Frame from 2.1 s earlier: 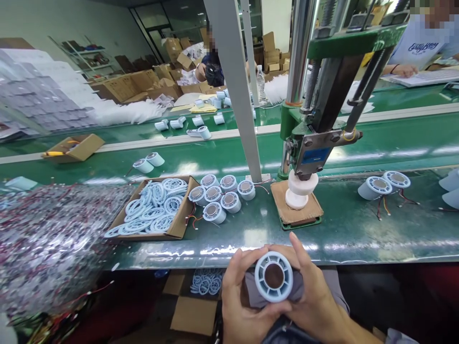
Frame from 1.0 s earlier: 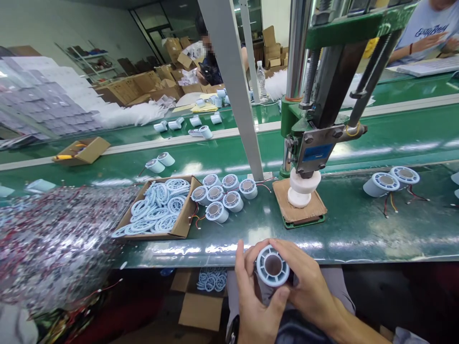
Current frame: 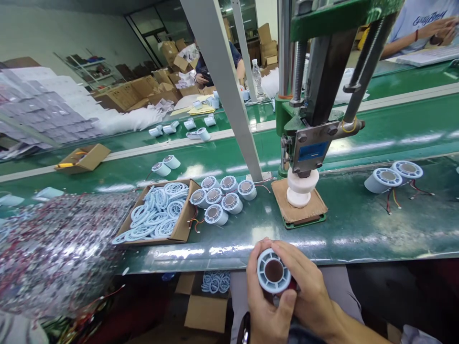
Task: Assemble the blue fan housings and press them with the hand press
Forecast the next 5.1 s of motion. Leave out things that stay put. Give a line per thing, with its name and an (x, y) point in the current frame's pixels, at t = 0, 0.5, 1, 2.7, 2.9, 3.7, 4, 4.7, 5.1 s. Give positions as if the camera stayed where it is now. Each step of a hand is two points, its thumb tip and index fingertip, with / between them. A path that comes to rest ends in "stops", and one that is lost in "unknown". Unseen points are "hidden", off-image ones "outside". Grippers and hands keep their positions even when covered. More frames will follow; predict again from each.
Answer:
blue fan housing: (274, 271) (276, 271) (278, 277) (293, 200) (302, 193) (329, 182) (354, 186) stops
blue fan housing: (232, 204) (232, 204) (232, 204) (232, 204) (232, 204) (232, 204) (232, 204) (282, 244) (278, 237)
press lever with red knob: (369, 67) (369, 67) (369, 67) (418, 212) hidden outside stops
blue spoked plastic ring: hidden hidden hidden hidden hidden hidden hidden (249, 236) (254, 258)
left hand: (282, 287)/(256, 246) (253, 276)/(260, 249) (293, 315)/(242, 251) (313, 197)/(295, 181) (308, 204)/(298, 186) (213, 204)/(220, 188) (181, 190)/(179, 191) (249, 249)/(251, 234) (260, 269)/(227, 247)
right hand: (279, 270)/(269, 248) (278, 273)/(272, 246) (274, 287)/(306, 242) unknown

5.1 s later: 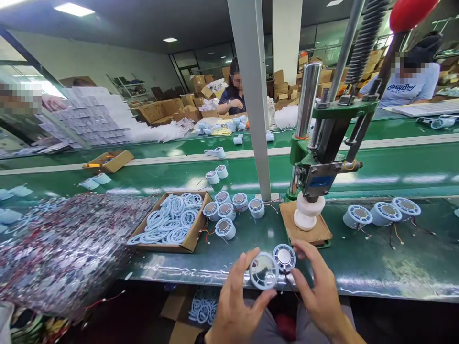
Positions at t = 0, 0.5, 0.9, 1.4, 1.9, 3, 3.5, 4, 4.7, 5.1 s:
blue spoked plastic ring: (264, 271) (272, 285) (269, 288) (269, 291) (222, 312) hidden hidden hidden hidden hidden
blue spoked plastic ring: hidden hidden hidden hidden hidden hidden (280, 284) (279, 286) (275, 289) (239, 321)
left hand: (267, 285)/(244, 256) (279, 310)/(238, 268) unknown
right hand: (291, 269)/(288, 244) (288, 291)/(273, 265) (282, 285)/(264, 273) (282, 263)/(266, 282) (295, 248)/(292, 240) (281, 267)/(276, 246) (288, 271)/(276, 258) (288, 279)/(275, 265) (287, 285)/(271, 265) (301, 275)/(293, 263)

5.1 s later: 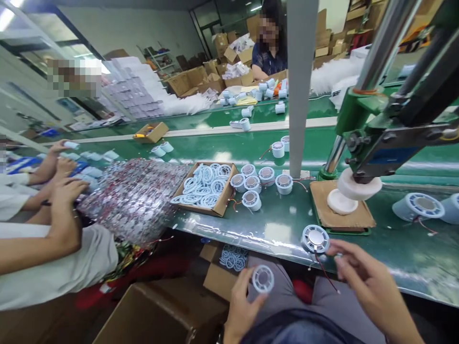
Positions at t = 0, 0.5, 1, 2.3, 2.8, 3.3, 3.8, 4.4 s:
blue fan housing: (315, 241) (310, 237) (316, 241) (324, 240) stops
blue spoked plastic ring: hidden hidden hidden (297, 266) (296, 268) (300, 269) (305, 275) (302, 279)
left hand: (260, 283)/(254, 263) (201, 220)/(207, 216) (213, 169)/(210, 168) (306, 298)/(290, 245) (308, 294)/(283, 252) (310, 294)/(300, 260) (314, 312)/(292, 246) (309, 313)/(291, 253)
right hand: (333, 259)/(323, 245) (302, 236)/(297, 226) (306, 240)/(299, 230) (310, 266)/(294, 243) (310, 271)/(300, 250) (307, 269)/(298, 236) (311, 268)/(296, 244) (323, 263)/(310, 229)

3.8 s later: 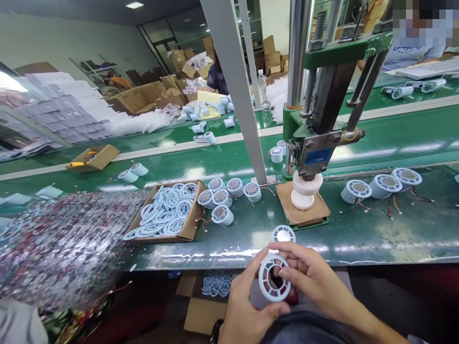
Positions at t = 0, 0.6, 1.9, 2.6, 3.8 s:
blue fan housing: (283, 237) (283, 237) (284, 243) (284, 243) (280, 216)
blue spoked plastic ring: (275, 277) (273, 282) (284, 239) (283, 239) (279, 212)
left hand: (287, 312)/(263, 252) (284, 315)/(264, 259) (290, 250)/(280, 227) (285, 248)/(278, 226) (286, 221)/(279, 203)
right hand: (275, 269)/(264, 249) (286, 260)/(275, 231) (285, 248)/(283, 220) (291, 252)/(277, 223) (363, 131)/(358, 81)

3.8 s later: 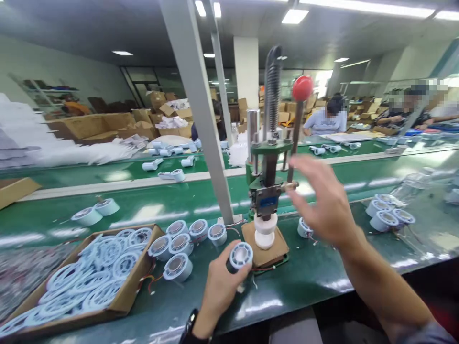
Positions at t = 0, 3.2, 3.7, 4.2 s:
blue fan housing: (240, 258) hidden hidden (312, 216)
blue spoked plastic ring: (241, 254) hidden hidden (313, 213)
blue fan housing: hidden hidden (301, 189) (308, 289)
right hand: (285, 188)/(277, 162) (295, 188)/(298, 182) (295, 179)/(298, 175) (304, 269)/(280, 258)

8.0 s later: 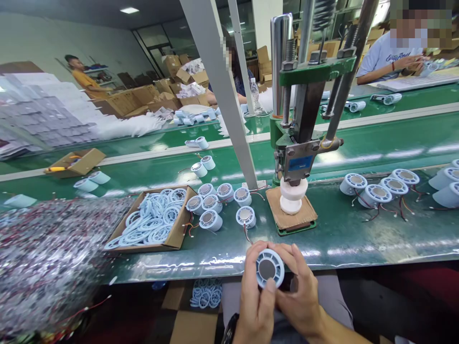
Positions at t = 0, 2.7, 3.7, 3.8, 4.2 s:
blue fan housing: (269, 269) (293, 202) (305, 194) (311, 187) (315, 190)
blue spoked plastic ring: (269, 269) (292, 198) (306, 192) (311, 184) (315, 187)
blue fan housing: (208, 162) (208, 162) (221, 151) (222, 150) (245, 234)
left hand: (267, 277)/(262, 247) (273, 228)/(275, 208) unknown
right hand: (269, 275)/(295, 248) outside (294, 193)/(308, 174) (303, 189)/(307, 172) (309, 190)/(307, 185)

